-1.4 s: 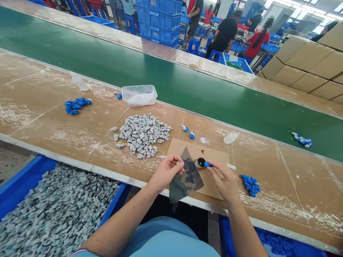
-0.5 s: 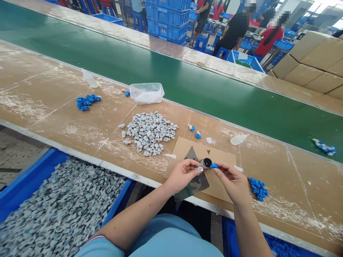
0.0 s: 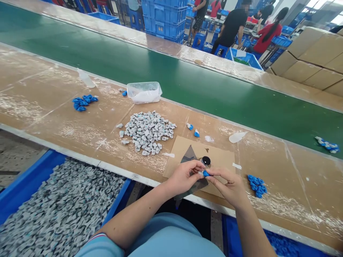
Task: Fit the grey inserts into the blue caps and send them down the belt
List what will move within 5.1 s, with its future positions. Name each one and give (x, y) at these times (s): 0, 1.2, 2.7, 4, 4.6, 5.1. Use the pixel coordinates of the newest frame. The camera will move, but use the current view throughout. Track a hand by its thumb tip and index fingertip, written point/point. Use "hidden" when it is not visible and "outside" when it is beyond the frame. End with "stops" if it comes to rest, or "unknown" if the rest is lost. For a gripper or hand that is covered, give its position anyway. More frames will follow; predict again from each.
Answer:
blue cap: (206, 173) (194, 131) stops
grey insert: (201, 173) (191, 132) stops
blue cap: hidden hidden (212, 162) (211, 163) (210, 164) (207, 172)
grey insert: hidden (162, 138) (194, 166) (196, 166) (201, 167) (202, 172)
left hand: (205, 176)/(205, 170) (165, 138)/(168, 138) (198, 170)/(196, 164) (199, 169)/(197, 164) (203, 170)/(200, 164) (207, 175)/(206, 166)

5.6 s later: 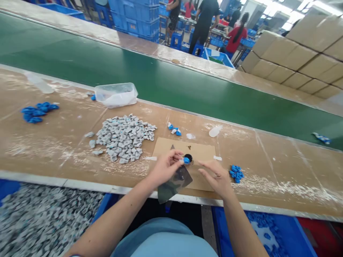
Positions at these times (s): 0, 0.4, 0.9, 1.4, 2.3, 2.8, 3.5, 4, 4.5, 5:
blue cap: (186, 161) (175, 133) (175, 137) (175, 137) (175, 137) (175, 137) (175, 137) hidden hidden hidden
grey insert: (182, 160) (171, 134) (173, 138) (173, 138) (173, 138) (173, 138) (173, 138) hidden hidden hidden
blue cap: hidden hidden hidden (198, 161) (194, 157) (189, 166) (191, 170) (177, 139) stops
grey insert: hidden hidden (135, 151) (148, 147) (180, 162) (184, 166) (186, 171) (174, 140) stops
blue cap: hidden hidden hidden hidden hidden hidden hidden hidden (236, 170) (208, 162)
left hand: (184, 161)/(184, 155) (171, 135)/(172, 131) (138, 152)/(141, 149) (146, 150)/(152, 145) (182, 166)/(181, 159) (189, 169)/(185, 162) (191, 173)/(190, 165) (176, 142)/(177, 139) (146, 145)/(149, 143) (140, 145)/(146, 145)
right hand: (203, 169)/(198, 164) (231, 173)/(231, 173) unknown

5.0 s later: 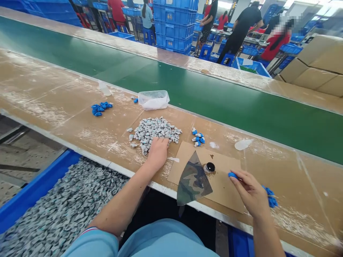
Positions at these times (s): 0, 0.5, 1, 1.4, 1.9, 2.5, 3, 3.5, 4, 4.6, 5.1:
blue cap: (232, 175) (216, 169) (219, 169) (211, 174) (213, 179) (198, 144) hidden hidden hidden hidden hidden
grey insert: hidden (192, 166) (201, 171) (206, 174) (208, 179) (196, 144) hidden hidden hidden hidden hidden
blue cap: hidden hidden hidden hidden hidden hidden hidden hidden (251, 184) (240, 180) (230, 180)
grey insert: hidden hidden hidden hidden hidden hidden hidden hidden hidden (163, 154) (183, 163)
left hand: (165, 145)/(171, 146) (194, 163)/(195, 162) (204, 175)/(201, 169) (210, 178)/(208, 168) (212, 182)/(211, 173) (199, 149)/(194, 131) (219, 123)/(216, 113) (223, 125)/(225, 124) (215, 119)/(218, 113) (161, 157)/(167, 154) (185, 162)/(185, 159)
right hand: (231, 177)/(229, 172) (217, 171)/(213, 166) (219, 172)/(216, 166) (214, 177)/(210, 172) (213, 182)/(210, 179) (262, 191)/(267, 185) (254, 191)/(252, 183) (253, 190)/(253, 183) (250, 190)/(246, 183) (242, 184)/(239, 177) (234, 182)/(229, 178)

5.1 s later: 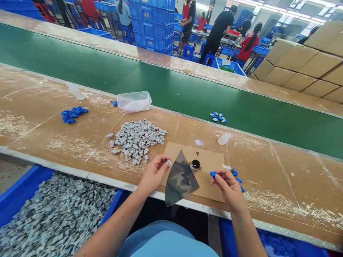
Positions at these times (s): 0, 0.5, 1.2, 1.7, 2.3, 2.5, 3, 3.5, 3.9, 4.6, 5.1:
blue cap: (213, 174) (216, 176) (201, 165) (201, 164) (196, 174) (196, 177) (196, 180) (195, 157) (191, 136) stops
grey insert: (169, 163) (180, 170) (182, 169) (184, 171) (191, 174) (191, 176) (191, 179) (191, 156) (187, 136) stops
blue cap: hidden hidden hidden hidden hidden hidden hidden (238, 180) (236, 172) (215, 170) (202, 166)
grey insert: hidden hidden hidden hidden hidden hidden hidden hidden hidden (168, 146) (184, 170)
left hand: (170, 162)/(171, 160) (184, 171)/(183, 167) (185, 171)/(184, 169) (188, 174)/(187, 170) (195, 177)/(193, 170) (195, 180)/(195, 170) (194, 181)/(196, 173) (190, 158)/(193, 152) (183, 140)/(187, 135) (170, 149)/(173, 148) (186, 172)/(189, 168)
right hand: (216, 175)/(213, 172) (215, 176)/(214, 172) (203, 168)/(200, 163) (202, 167)/(200, 163) (199, 177)/(195, 173) (199, 180)/(195, 176) (198, 184)/(194, 181) (226, 171)/(223, 169) (233, 170)/(231, 168) (214, 173)/(211, 167) (204, 168)/(200, 163)

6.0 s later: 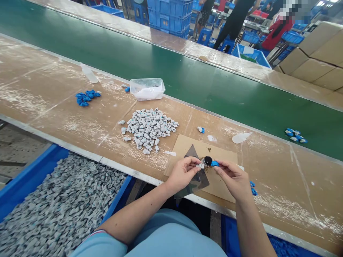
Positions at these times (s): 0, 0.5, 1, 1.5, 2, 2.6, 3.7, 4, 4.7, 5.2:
blue cap: (215, 163) (210, 172) (213, 173) (213, 175) (203, 130) (196, 126) (196, 126) (196, 126) (196, 126) hidden
grey insert: (202, 166) (205, 172) (208, 172) (208, 174) (199, 128) (193, 128) (193, 128) (193, 128) (193, 128) hidden
blue cap: hidden hidden hidden hidden (251, 183) (244, 176) (217, 162) (212, 167) (212, 174) (204, 130)
grey insert: hidden hidden hidden hidden hidden hidden (200, 163) (206, 166) (206, 174) (198, 130)
left hand: (201, 168)/(201, 164) (206, 174)/(208, 168) (208, 174)/(209, 167) (213, 177)/(209, 169) (196, 130)/(198, 128) (173, 131)/(177, 134) (200, 166)/(203, 160) (209, 170)/(206, 162) (210, 178)/(210, 169) (198, 132)/(200, 129)
right hand: (215, 168)/(213, 161) (212, 175)/(208, 169) (214, 176)/(212, 171) (212, 178)/(211, 174) (251, 183)/(249, 182) (239, 174)/(239, 172) (217, 165)/(216, 161) (212, 170)/(211, 165) (211, 177)/(210, 175) (256, 187)/(255, 189)

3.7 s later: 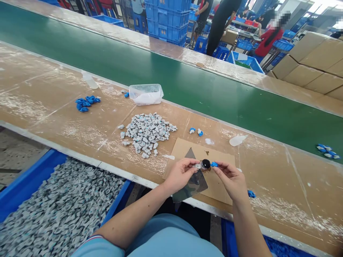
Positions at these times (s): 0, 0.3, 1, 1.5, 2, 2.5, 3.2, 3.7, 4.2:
blue cap: (214, 165) (210, 169) (209, 177) (201, 134) (197, 136) stops
grey insert: (198, 166) (204, 169) (204, 177) (196, 133) hidden hidden hidden hidden hidden
blue cap: (251, 193) (251, 193) (251, 193) (251, 193) (242, 183) (215, 166) (213, 167) (204, 175) (205, 173)
grey insert: hidden hidden hidden hidden hidden (182, 147) (192, 166) (199, 175) (200, 172)
left hand: (198, 169)/(201, 163) (207, 172)/(204, 165) (208, 180)/(208, 172) (195, 135)/(197, 132) (172, 133)/(177, 133) (184, 150)/(185, 147) (197, 170)/(195, 164) (202, 178)/(204, 170) (206, 177)/(204, 170)
right hand: (214, 167)/(213, 163) (210, 173)/(209, 168) (209, 180)/(208, 178) (253, 189)/(253, 191) (240, 183)/(238, 180) (216, 169)/(213, 166) (213, 169)/(211, 166) (205, 178)/(202, 174) (206, 177)/(202, 172)

